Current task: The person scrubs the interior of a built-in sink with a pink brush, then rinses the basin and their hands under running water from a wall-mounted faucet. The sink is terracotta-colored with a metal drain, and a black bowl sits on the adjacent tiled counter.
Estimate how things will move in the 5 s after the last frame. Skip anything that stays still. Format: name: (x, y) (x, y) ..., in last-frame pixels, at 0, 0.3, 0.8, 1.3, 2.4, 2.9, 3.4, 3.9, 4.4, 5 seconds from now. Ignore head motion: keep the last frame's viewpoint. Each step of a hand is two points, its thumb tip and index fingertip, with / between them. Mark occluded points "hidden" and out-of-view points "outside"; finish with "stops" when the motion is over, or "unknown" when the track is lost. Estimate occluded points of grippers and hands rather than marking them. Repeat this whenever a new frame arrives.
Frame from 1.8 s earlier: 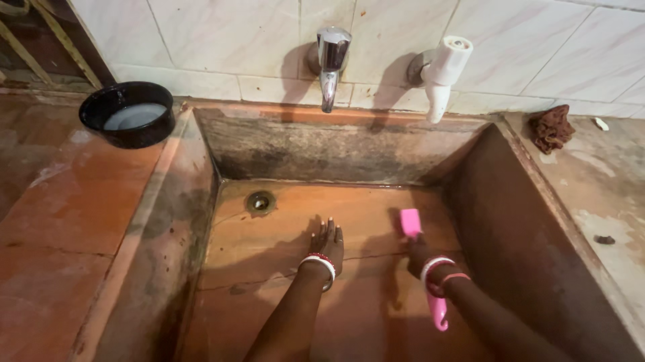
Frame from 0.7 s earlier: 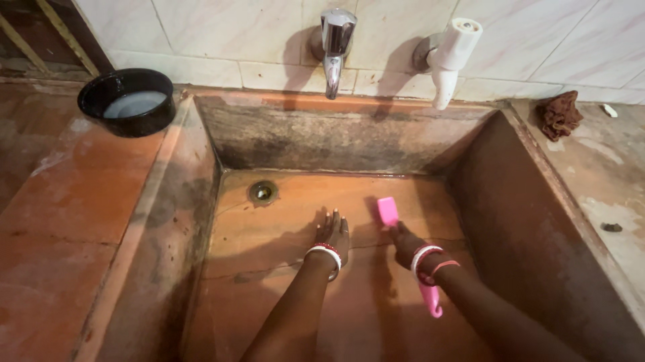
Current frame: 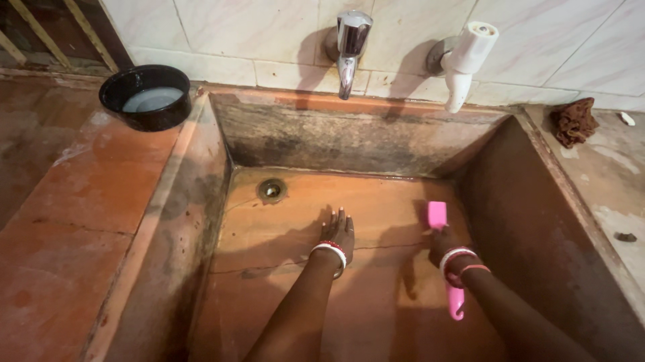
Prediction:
pink scrub brush: (445, 257) (402, 255) (446, 255) (393, 255) (358, 248) (371, 248) (382, 264) (366, 241) (396, 271) (379, 264)
left hand: (343, 241)/(346, 214) (348, 235)/(350, 211) (345, 240)/(349, 216) (380, 241)/(380, 229) (371, 245)/(381, 232) (404, 245)/(415, 225) (412, 272)/(414, 261) (408, 253)/(390, 239) (431, 278)/(428, 265) (404, 274)/(412, 264)
right hand: (439, 254)/(438, 241) (401, 253)/(387, 237) (445, 254)/(444, 242) (389, 245)/(384, 231) (433, 239)/(435, 218) (434, 238)/(438, 212) (438, 233)/(444, 212) (441, 238)/(444, 222) stops

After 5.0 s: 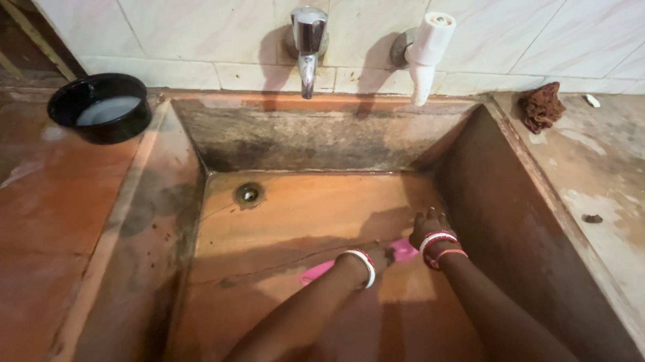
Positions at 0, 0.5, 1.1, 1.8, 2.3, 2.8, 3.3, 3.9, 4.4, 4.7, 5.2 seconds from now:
pink scrub brush: (359, 261) (325, 240) (348, 254) (369, 266) (320, 236) (351, 249) (323, 246) (320, 242) (350, 255) (336, 245) (343, 250)
left hand: (384, 270)/(391, 259) (339, 248)/(353, 232) (374, 254)/(376, 249) (396, 265)/(404, 252) (340, 235)/(347, 221) (381, 248)/(382, 235) (343, 238)/(347, 220) (339, 224)/(336, 211) (379, 239)/(379, 225) (359, 225)/(351, 214) (368, 242)/(370, 229)
right hand: (417, 230)/(421, 217) (417, 230)/(419, 215) (414, 228)/(419, 212) (415, 229)/(418, 215) (415, 230)/(416, 216) (412, 232)/(413, 216) (410, 231)/(410, 216) (408, 232)/(409, 220) stops

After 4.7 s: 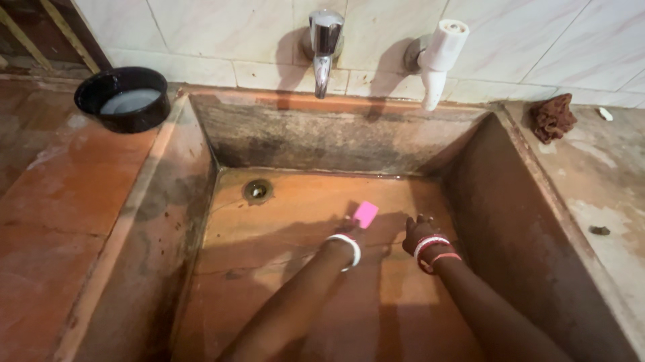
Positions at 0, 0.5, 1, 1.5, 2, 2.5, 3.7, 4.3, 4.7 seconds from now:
pink scrub brush: (341, 246) (348, 251) (333, 245) (358, 256) (334, 235) (367, 255) (343, 241) (362, 252) (331, 241)
left hand: (364, 227)/(358, 217) (373, 245)/(375, 231) (352, 229)/(349, 217) (391, 261)/(385, 230) (350, 220)/(349, 207) (393, 256)/(386, 232) (367, 233)/(364, 214) (385, 248)/(386, 228) (352, 229)/(352, 217)
right hand: (411, 237)/(412, 223) (410, 237)/(410, 224) (411, 238)/(411, 225) (410, 238)/(410, 223) (413, 239)/(413, 220) (411, 237)/(411, 211) (409, 238)/(404, 207) stops

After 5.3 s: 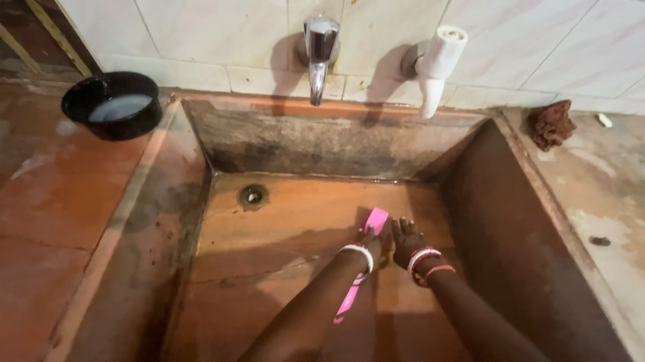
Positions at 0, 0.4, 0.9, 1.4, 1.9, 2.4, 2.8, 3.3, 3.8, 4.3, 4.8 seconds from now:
pink scrub brush: (361, 263) (368, 263) (371, 259) (381, 257) (429, 255) (397, 254) (440, 256) (382, 260) (430, 257) (389, 259) (402, 260)
left hand: (385, 259)/(383, 232) (379, 242)/(377, 240) (374, 212)/(366, 219) (363, 231)/(359, 222) (338, 251)/(339, 225) (335, 243)/(338, 219) (330, 245)/(336, 220) (335, 244)/(335, 219) (330, 247)/(334, 221) (331, 242)/(331, 217) (324, 249)/(328, 216)
right hand: (400, 249)/(395, 220) (386, 250)/(380, 225) (369, 237)/(364, 230) (371, 238)/(370, 239) (422, 243)/(421, 234) (396, 255)/(392, 247) (421, 247)/(425, 235) (374, 250)/(368, 238) (421, 248)/(419, 239) (379, 252)/(373, 243) (395, 263)/(397, 249)

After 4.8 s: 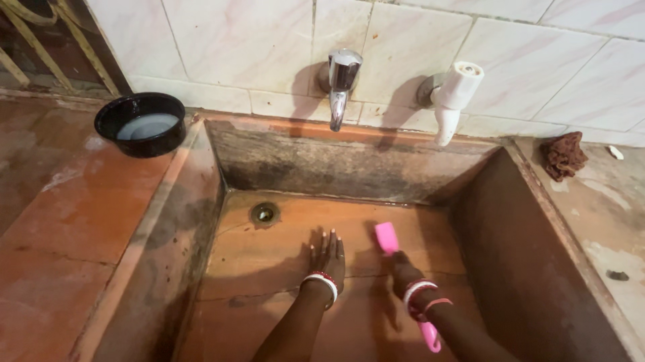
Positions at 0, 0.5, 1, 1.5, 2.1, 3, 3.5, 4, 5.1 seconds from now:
pink scrub brush: (408, 284) (424, 283) (395, 289) (434, 288) (419, 278) (463, 262) (395, 232) (377, 203) (369, 226)
left hand: (332, 270)/(336, 236) (330, 266)/(334, 236) (331, 269)/(334, 237) (330, 269)/(334, 237) (367, 250)/(373, 220) (430, 230)/(442, 189) (369, 164)/(367, 139) (366, 159)/(363, 142) (347, 124)/(360, 82)
right hand: (400, 286)/(402, 271) (419, 274)/(410, 260) (401, 286)/(395, 268) (436, 286)/(439, 280) (416, 267)/(404, 246) (440, 239)/(438, 217) (381, 217)/(371, 191) (363, 182)/(356, 175) (346, 183)/(341, 173)

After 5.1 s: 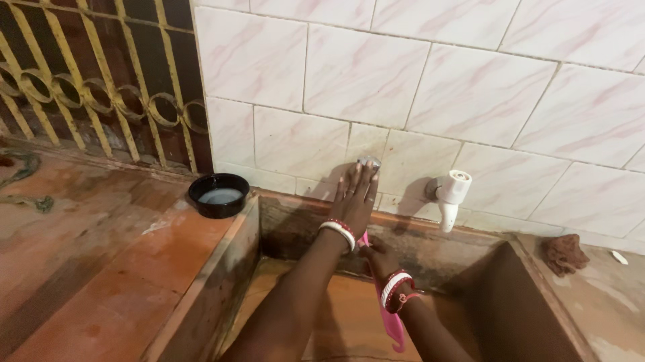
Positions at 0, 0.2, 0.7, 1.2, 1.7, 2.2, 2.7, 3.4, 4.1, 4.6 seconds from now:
pink scrub brush: (380, 287) (380, 282) (379, 282) (373, 278) (376, 279) (379, 283) (383, 284) (369, 261) (371, 266) (387, 271)
left hand: (364, 200)/(375, 172) (368, 188)/(377, 162) (379, 173)/(376, 162) (374, 171)/(375, 161) (371, 178)/(374, 153) (374, 183)/(361, 155) (363, 223)/(358, 228) (357, 234)/(357, 239) (355, 234)/(356, 239) (367, 254)/(364, 250)
right hand: (362, 248)/(359, 239) (363, 236)/(359, 242) (361, 227)/(356, 234) (358, 232)/(352, 236) (360, 230)/(355, 231) (358, 234)/(353, 239) (359, 239)/(357, 242) (357, 243)/(360, 240) (358, 252)/(356, 252) (380, 252)/(377, 246)

